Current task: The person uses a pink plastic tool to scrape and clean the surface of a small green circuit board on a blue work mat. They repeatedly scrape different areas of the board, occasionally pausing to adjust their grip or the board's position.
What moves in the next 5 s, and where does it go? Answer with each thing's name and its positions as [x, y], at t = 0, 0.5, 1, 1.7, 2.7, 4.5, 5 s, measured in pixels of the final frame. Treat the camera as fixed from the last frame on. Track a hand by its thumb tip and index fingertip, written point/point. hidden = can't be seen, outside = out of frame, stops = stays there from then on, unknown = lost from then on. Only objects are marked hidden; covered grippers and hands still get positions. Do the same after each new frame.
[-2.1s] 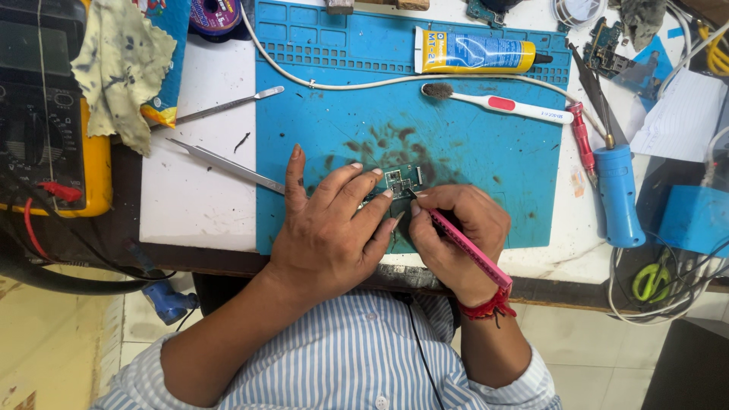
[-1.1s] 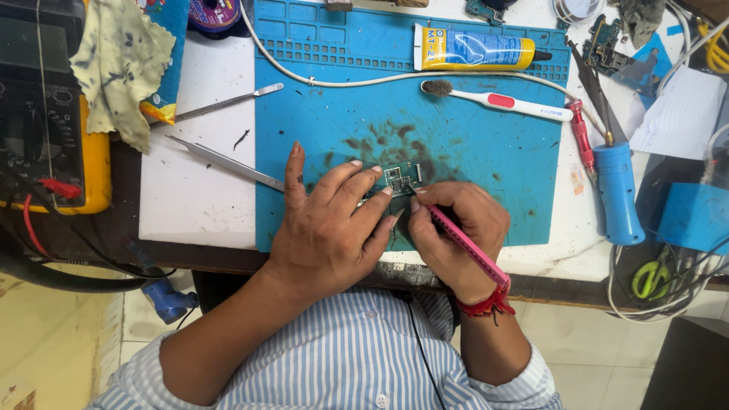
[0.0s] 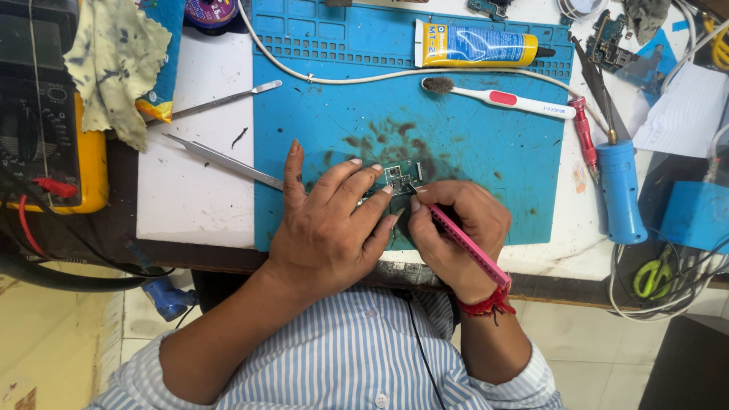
pink plastic utility knife: [461, 237] [462, 236] [463, 236] [463, 236] [398, 108] outside hidden
right hand: [421, 201]/[426, 195] [422, 200]/[428, 195] [423, 200]/[428, 194] [422, 200]/[428, 194] [382, 92]/[364, 49] outside unknown

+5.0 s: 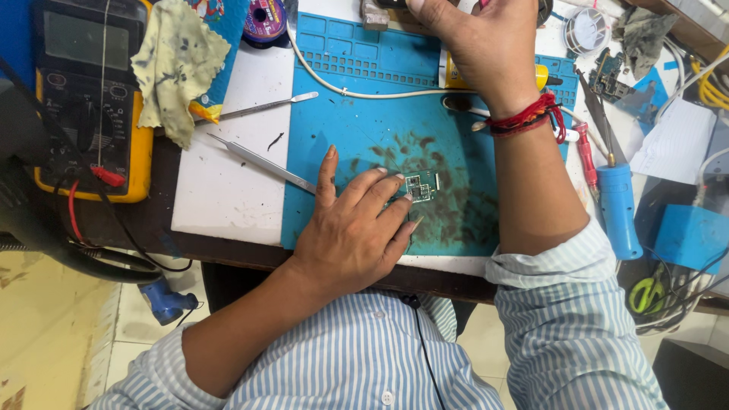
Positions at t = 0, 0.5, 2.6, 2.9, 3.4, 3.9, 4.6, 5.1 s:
pink plastic utility knife: hidden hidden [442, 6] [423, 84] [423, 87] [429, 71] [413, 62] [405, 58]

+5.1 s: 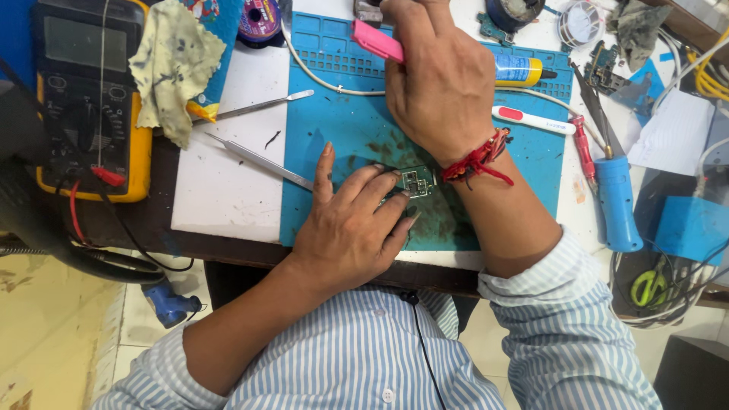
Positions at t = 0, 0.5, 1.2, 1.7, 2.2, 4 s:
pink plastic utility knife: [400, 52] [420, 62] [510, 244] [516, 241] [503, 243] [519, 178]
left hand: [408, 225]/[401, 199] [407, 223]/[400, 200] [415, 247]/[398, 238] [408, 221]/[399, 202] [407, 216]/[401, 191] [410, 227]/[401, 213]
right hand: [400, 54]/[388, 13] [420, 62]/[416, 27] [497, 236]/[462, 227] [478, 204]/[483, 202] [458, 209]/[465, 199] [666, 233]/[682, 213]

